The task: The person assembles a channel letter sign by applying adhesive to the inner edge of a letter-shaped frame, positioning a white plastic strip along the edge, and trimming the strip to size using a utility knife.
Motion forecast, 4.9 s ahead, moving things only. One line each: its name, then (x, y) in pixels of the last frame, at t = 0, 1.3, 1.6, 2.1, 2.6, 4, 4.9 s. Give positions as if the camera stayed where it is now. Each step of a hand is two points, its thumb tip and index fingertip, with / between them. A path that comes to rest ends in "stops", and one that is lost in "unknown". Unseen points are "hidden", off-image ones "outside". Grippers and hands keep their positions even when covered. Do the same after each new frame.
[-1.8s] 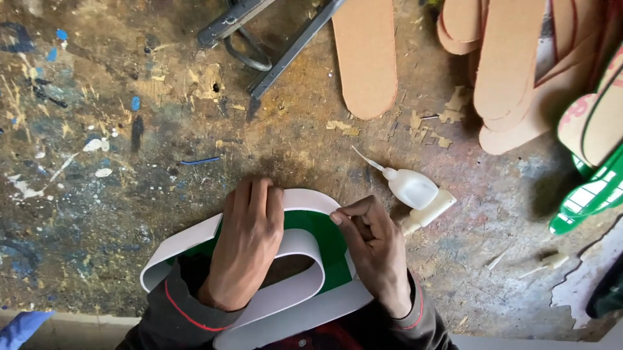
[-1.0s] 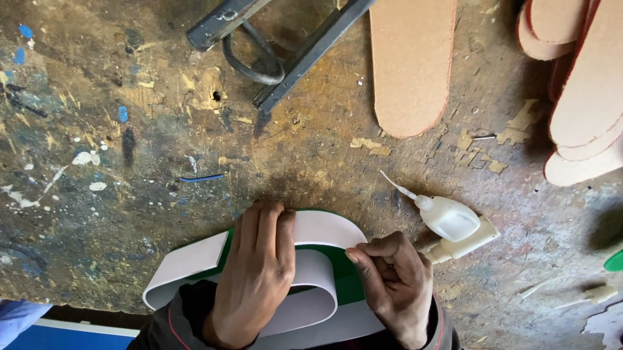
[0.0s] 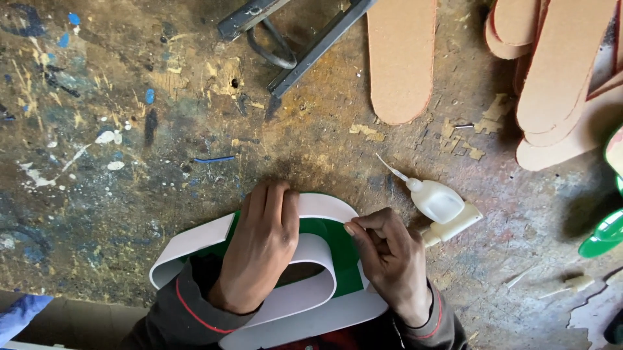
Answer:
green channel letter with white edge strip: (319, 231) (295, 245) (295, 244) (297, 237) (295, 232) (282, 220) (289, 220)
left hand: (281, 203)/(288, 212) (262, 217)/(268, 217) (263, 221)/(269, 205) (260, 214)/(273, 206) (261, 207)/(260, 212) (256, 199)/(251, 222) (263, 201)/(255, 221)
right hand: (349, 230)/(359, 232) (313, 217)/(325, 226) (312, 218)/(323, 226) (305, 213)/(318, 222) (308, 208)/(317, 215) (319, 210)/(316, 207) (314, 207)/(319, 207)

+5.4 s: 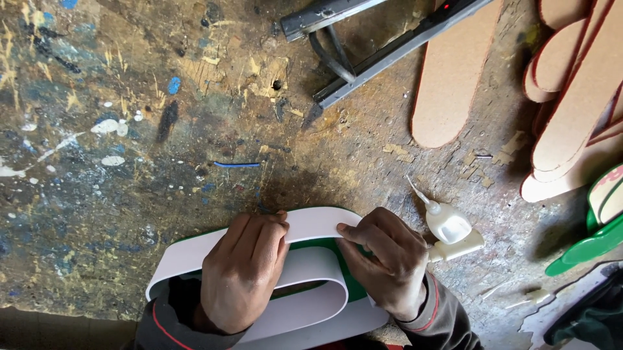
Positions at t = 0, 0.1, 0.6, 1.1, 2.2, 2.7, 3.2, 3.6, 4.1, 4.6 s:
green channel letter with white edge strip: (315, 244) (315, 244) (315, 241) (314, 241) (336, 245) (330, 248) (309, 241) (300, 240) stops
white glue bottle with long nozzle: (448, 223) (448, 223) (448, 223) (448, 223) (448, 223) (466, 281) (354, 298) (336, 302) (339, 305) (340, 308)
left hand: (286, 220)/(275, 244) (286, 220)/(277, 243) (286, 219)/(277, 241) (285, 217)/(277, 241) (284, 212)/(276, 242) (274, 226)/(272, 235) (280, 218)/(268, 226) stops
right hand: (338, 230)/(347, 234) (337, 229)/(346, 234) (336, 232)/(345, 231) (335, 232)/(344, 229) (419, 226)/(465, 207) (508, 306)/(496, 272) (343, 312)/(364, 297) (321, 306)/(342, 293) (325, 305)/(344, 292) (326, 304)/(345, 292)

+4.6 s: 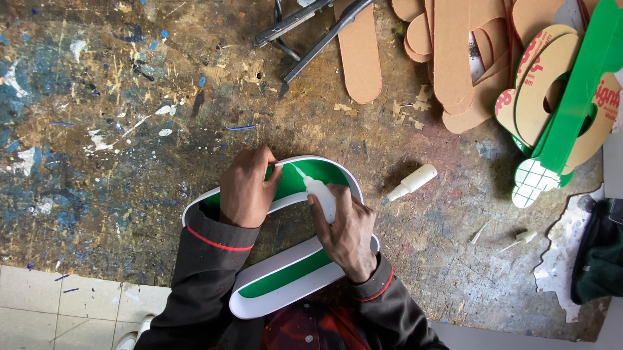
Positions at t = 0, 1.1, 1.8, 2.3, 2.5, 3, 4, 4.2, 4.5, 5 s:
green channel letter with white edge strip: (294, 182) (300, 180) (301, 180) (310, 179) (305, 177) (300, 185) (296, 187) (296, 187) (302, 181) (298, 180)
white glue bottle with long nozzle: (322, 197) (338, 197) (342, 207) (357, 118) (346, 115) (347, 116) (347, 116) (347, 116) (347, 116) (361, 106)
right hand: (312, 198)/(325, 189) (326, 195)/(341, 189) (331, 208)/(345, 197) (345, 128)/(357, 105) (343, 131)/(350, 99) (284, 170)/(291, 164) (286, 166)/(296, 166) (291, 169)/(298, 162) (350, 152)/(372, 158) (343, 116)/(367, 90)

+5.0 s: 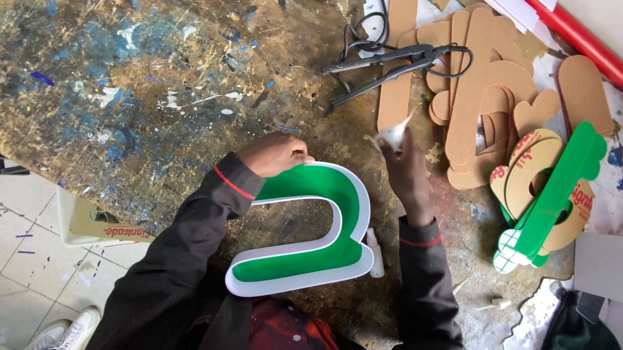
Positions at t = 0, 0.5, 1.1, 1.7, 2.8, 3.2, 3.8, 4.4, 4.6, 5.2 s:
green channel letter with white edge strip: (321, 184) (315, 185) (309, 184) (308, 184) (311, 183) (318, 184) (317, 184) (311, 184) (310, 181) (304, 169)
white glue bottle with long nozzle: (391, 137) (357, 215) (336, 202) (335, 200) (340, 199) (389, 209) (410, 166) stops
left hand: (310, 157)/(304, 162) (313, 161)/(300, 162) (309, 156)/(303, 164) (310, 154)/(303, 162) (306, 155)/(301, 163) (306, 154)/(301, 161) (307, 157)/(301, 163) (313, 166)/(309, 153) (313, 169)/(311, 149) (287, 160)/(301, 146)
right hand: (375, 141)/(397, 129) (344, 218)/(366, 216) (321, 198)/(339, 199) (323, 197)/(341, 198) (327, 194)/(344, 197) (387, 204)/(400, 200) (402, 189)/(424, 186) (315, 165)/(314, 164) (316, 164)/(312, 163) (317, 158)/(309, 155)

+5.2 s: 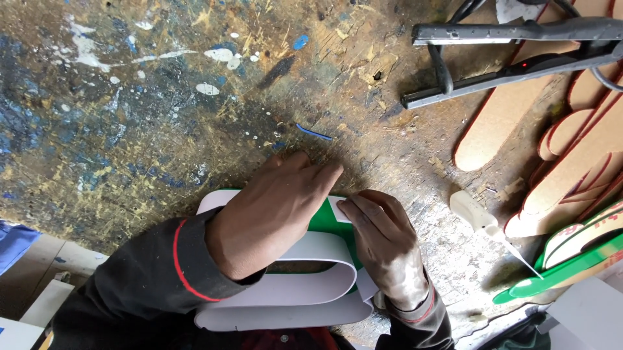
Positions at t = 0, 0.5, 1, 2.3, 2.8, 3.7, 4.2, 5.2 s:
green channel letter with white edge strip: (329, 227) (336, 229) (348, 228) (353, 226) (354, 224) (343, 236) (330, 234) (337, 244)
left hand: (305, 195)/(331, 176) (326, 208)/(316, 209) (349, 229)/(317, 219) (346, 227)/(322, 225) (344, 225)/(323, 221) (338, 228)/(321, 215) (329, 205)/(318, 193) (331, 223)/(327, 189)
right hand: (352, 212)/(341, 202) (355, 212)/(343, 203) (353, 210)/(363, 206) (365, 210)/(361, 206) (364, 206)/(362, 206) (356, 218)/(359, 215) (349, 227)/(354, 220) (349, 246)/(353, 230)

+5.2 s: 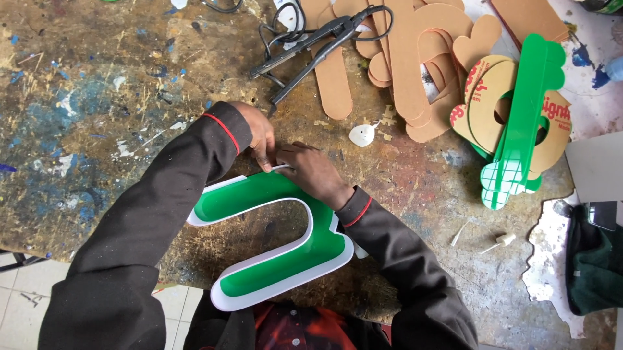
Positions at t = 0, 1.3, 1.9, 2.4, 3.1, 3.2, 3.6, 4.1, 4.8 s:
right hand: (276, 172)/(273, 162) (279, 168)/(282, 167) (278, 166)/(280, 166) (280, 168)/(282, 166) (277, 167)/(281, 164) (274, 167)/(281, 167) (275, 159)/(280, 168) (283, 161)/(274, 169) (289, 170)/(279, 173)

